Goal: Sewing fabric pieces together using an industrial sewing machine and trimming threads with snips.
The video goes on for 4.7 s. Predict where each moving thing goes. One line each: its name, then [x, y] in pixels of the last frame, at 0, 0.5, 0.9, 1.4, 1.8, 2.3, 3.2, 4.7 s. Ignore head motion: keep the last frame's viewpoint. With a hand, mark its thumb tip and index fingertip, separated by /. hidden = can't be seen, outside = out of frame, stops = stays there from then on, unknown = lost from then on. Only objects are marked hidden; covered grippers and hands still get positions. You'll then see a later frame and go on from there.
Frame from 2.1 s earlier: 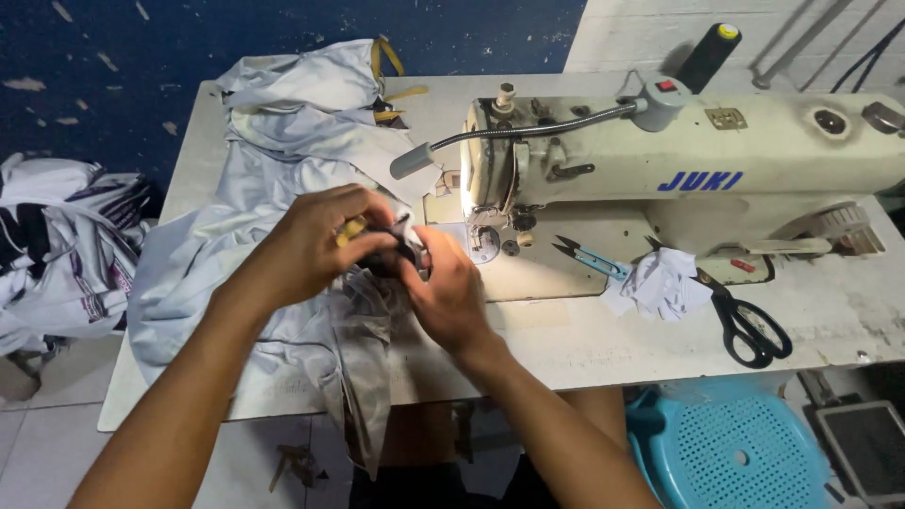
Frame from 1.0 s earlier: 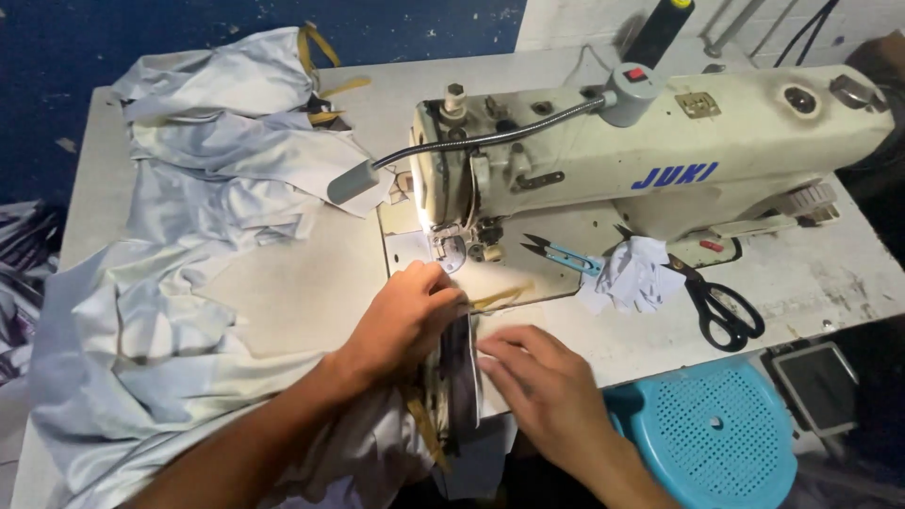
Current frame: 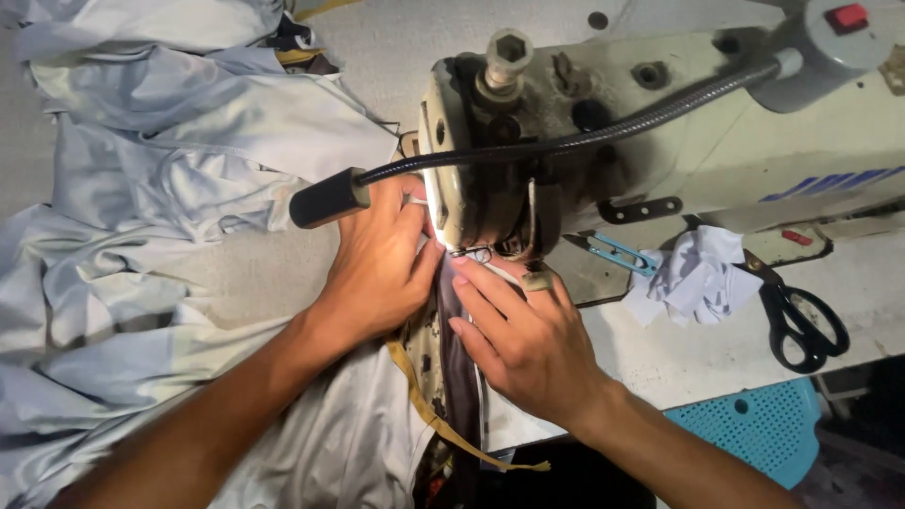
pale grey shirt with patterned, yellow-trimmed neck: [219, 361] [252, 432] outside hidden hidden hidden hidden [225, 407]
long white fabric strip: [700, 269] [700, 269] [753, 280] outside outside outside outside [479, 373]
left hand: [432, 237]/[423, 233] [427, 347]/[420, 316] outside outside outside outside outside [457, 282]/[452, 274]
right hand: [454, 318]/[456, 281] [629, 330]/[635, 307] [873, 326]/[882, 309] outside outside outside outside [472, 323]/[473, 332]

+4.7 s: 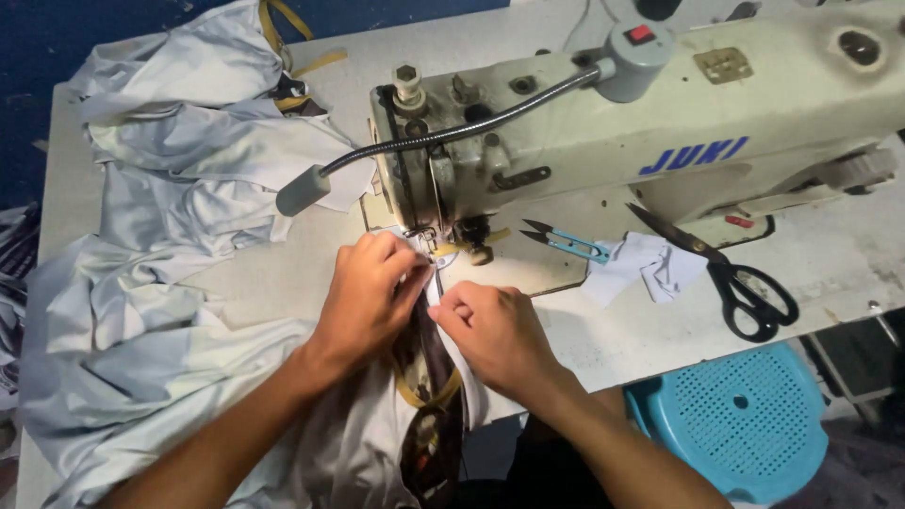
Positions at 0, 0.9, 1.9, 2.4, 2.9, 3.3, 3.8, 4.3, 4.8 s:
pale grey shirt with patterned, yellow-trimmed neck: [233, 370] [231, 354] [226, 344] [227, 333] [232, 326] [229, 332] [225, 361] [232, 369] [224, 372]
long white fabric strip: [460, 361] [451, 343] [445, 339] [447, 335] [451, 342] [452, 342] [459, 346] [459, 335] [463, 337]
left hand: [427, 273]/[423, 267] [418, 261]/[410, 266] [415, 259]/[406, 258] [404, 246]/[399, 253] [399, 238]/[398, 244] [399, 238]/[399, 245] [402, 295]/[416, 262] [405, 294]/[416, 264] [410, 294]/[416, 271]
right hand: [440, 305]/[443, 315] [429, 307]/[433, 277] [423, 301]/[424, 269] [423, 293]/[426, 259] [422, 282]/[423, 254] [422, 281]/[421, 252] [490, 304]/[485, 276] [673, 259]/[729, 209] [694, 255]/[715, 225]

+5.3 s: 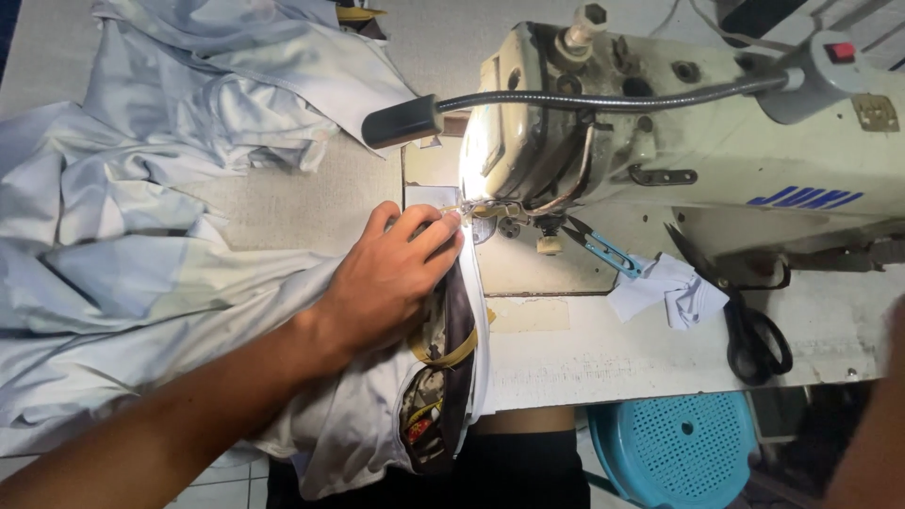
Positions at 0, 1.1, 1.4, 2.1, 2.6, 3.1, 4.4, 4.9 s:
pale grey shirt with patterned, yellow-trimmed neck: [226, 304] [271, 354] [224, 325] [236, 320] [247, 314] [250, 304] [236, 328] [245, 334]
long white fabric strip: [478, 318] [626, 308] [626, 308] [626, 308] [626, 308] [626, 308] [488, 380] [467, 392]
left hand: [441, 257]/[455, 244] [224, 289]/[234, 249] [227, 193]/[238, 186] [462, 385]/[465, 339] [478, 358]/[487, 321] [484, 339]/[491, 279] [481, 375]/[491, 375] [488, 372]/[485, 386]
right hand: [819, 352]/[878, 346] [394, 391]/[414, 392] [392, 325]/[376, 296] [486, 401]/[470, 384] [487, 410]/[481, 394] [489, 405]/[487, 393] outside/[479, 485] [529, 441]/[521, 414]

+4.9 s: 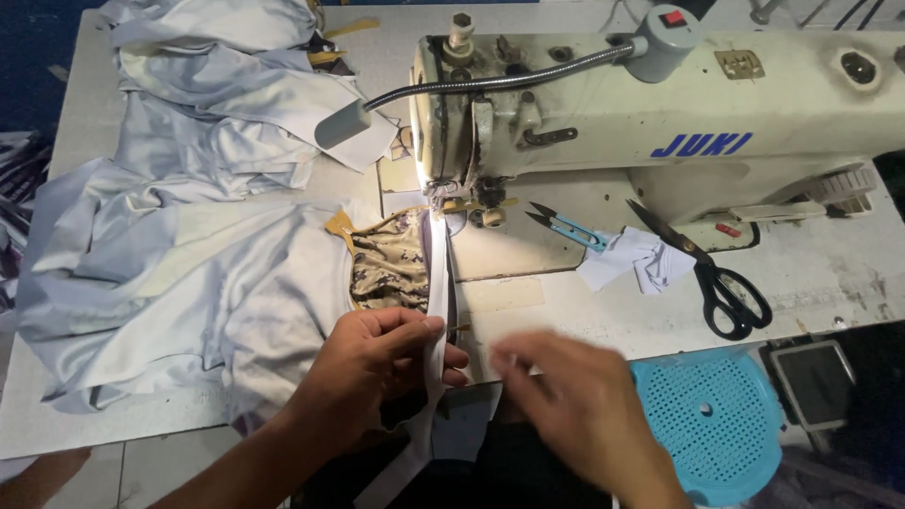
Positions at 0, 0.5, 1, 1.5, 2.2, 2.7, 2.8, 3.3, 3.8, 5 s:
pale grey shirt with patterned, yellow-trimmed neck: [233, 304] [230, 297] [236, 288] [236, 291] [245, 279] [232, 286] [229, 283] [238, 284] [237, 276] [242, 272]
long white fabric strip: [436, 353] [504, 278] [463, 300] [449, 302] [441, 289] [439, 291] [455, 282] [463, 284] [444, 292] [502, 269]
left hand: [443, 326]/[445, 342] [449, 315]/[451, 261] [433, 292]/[434, 273] [418, 286]/[442, 257] [411, 267]/[432, 241] [397, 254]/[425, 232] [406, 255]/[421, 235] [444, 303]/[443, 261] [439, 302]/[438, 253] [439, 304]/[449, 275]
right hand: [483, 381]/[474, 359] [515, 251]/[504, 234] [470, 291]/[450, 281] [453, 312]/[452, 307] [448, 295]/[443, 293] [448, 276]/[441, 275] [466, 263]/[454, 254] [469, 254]/[453, 244] [452, 289]/[448, 288] [505, 268]/[486, 259]

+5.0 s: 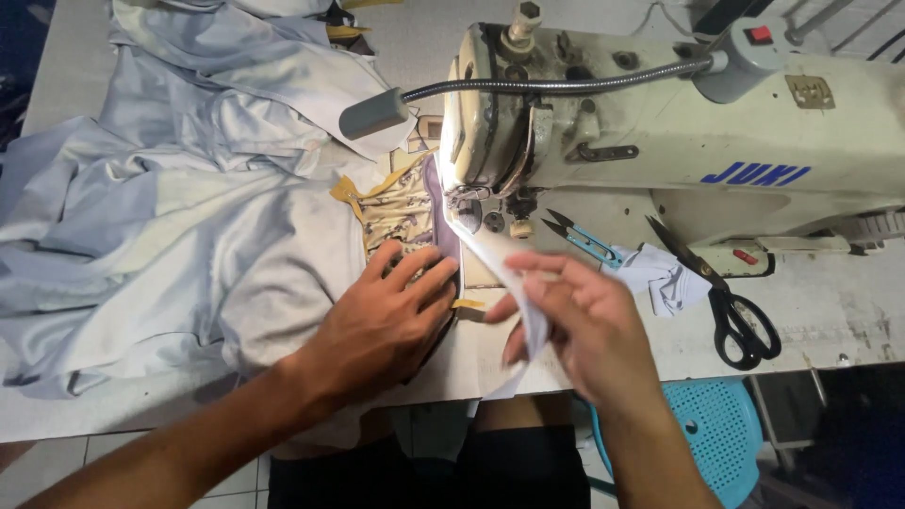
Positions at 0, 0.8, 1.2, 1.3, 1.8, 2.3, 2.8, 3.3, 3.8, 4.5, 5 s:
pale grey shirt with patterned, yellow-trimmed neck: [226, 269] [236, 274] [230, 271] [231, 271] [233, 269] [228, 270] [223, 258] [162, 243] [182, 265] [177, 302] [180, 306]
long white fabric strip: [520, 290] [464, 305] [495, 286] [485, 300] [455, 299] [450, 302] [446, 292] [556, 278] [579, 273] stops
left hand: [444, 319]/[457, 287] [468, 320]/[453, 352] [456, 305]/[452, 267] [455, 309]/[454, 267] [435, 296]/[451, 263] [429, 285]/[446, 251] [414, 265]/[438, 236] [310, 333]/[301, 285] [346, 366]/[349, 354] [439, 362]/[446, 339] [446, 336]/[447, 299]
right hand: [522, 288]/[500, 274] [486, 288]/[470, 265] [497, 260]/[483, 248] [488, 275]/[470, 263] [466, 311]/[459, 299] [463, 301]/[454, 289] [456, 279]/[444, 268] [598, 276]/[573, 251] [433, 280]/[415, 256] [447, 424]/[431, 405] [438, 436]/[435, 422]

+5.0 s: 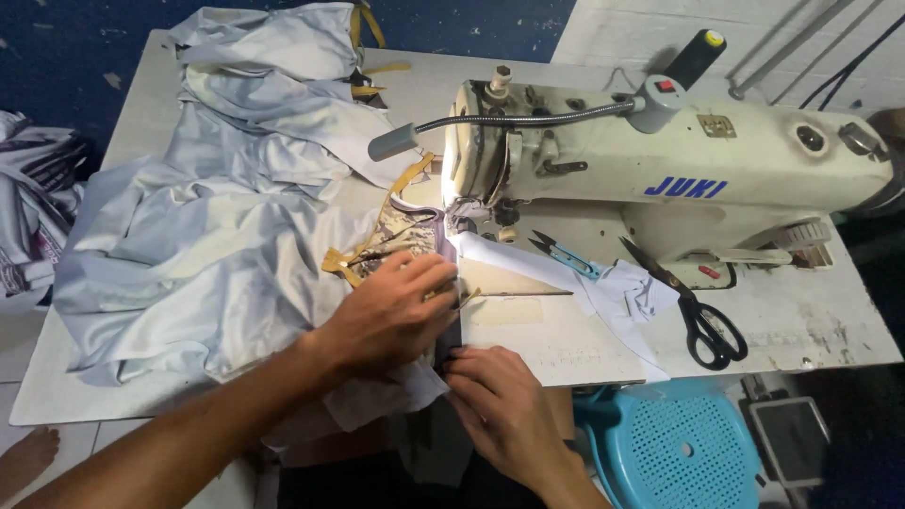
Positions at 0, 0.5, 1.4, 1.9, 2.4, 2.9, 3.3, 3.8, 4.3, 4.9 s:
pale grey shirt with patterned, yellow-trimmed neck: [247, 283] [246, 274] [259, 282] [266, 281] [258, 282] [261, 274] [261, 274] [257, 268] [252, 278] [258, 271]
long white fabric strip: [559, 276] [559, 276] [451, 314] [458, 297] [459, 304] [454, 299] [451, 296] [447, 289] [481, 284] [453, 280]
left hand: [451, 321]/[452, 291] [452, 327]/[448, 316] [454, 313]/[468, 330] [473, 319]/[460, 337] [436, 284]/[456, 261] [414, 301]/[453, 273] [403, 291]/[454, 262] [407, 272]/[451, 250] [448, 304]/[455, 277] [445, 310]/[451, 267]
right hand: [446, 392]/[443, 380] [442, 404]/[445, 394] [428, 468]/[423, 462] [475, 313]/[470, 289] [465, 313]/[459, 302] [460, 333]/[457, 316] [457, 322]/[453, 305] [457, 299]/[450, 288] [494, 252]/[485, 249] [463, 307]/[455, 293]

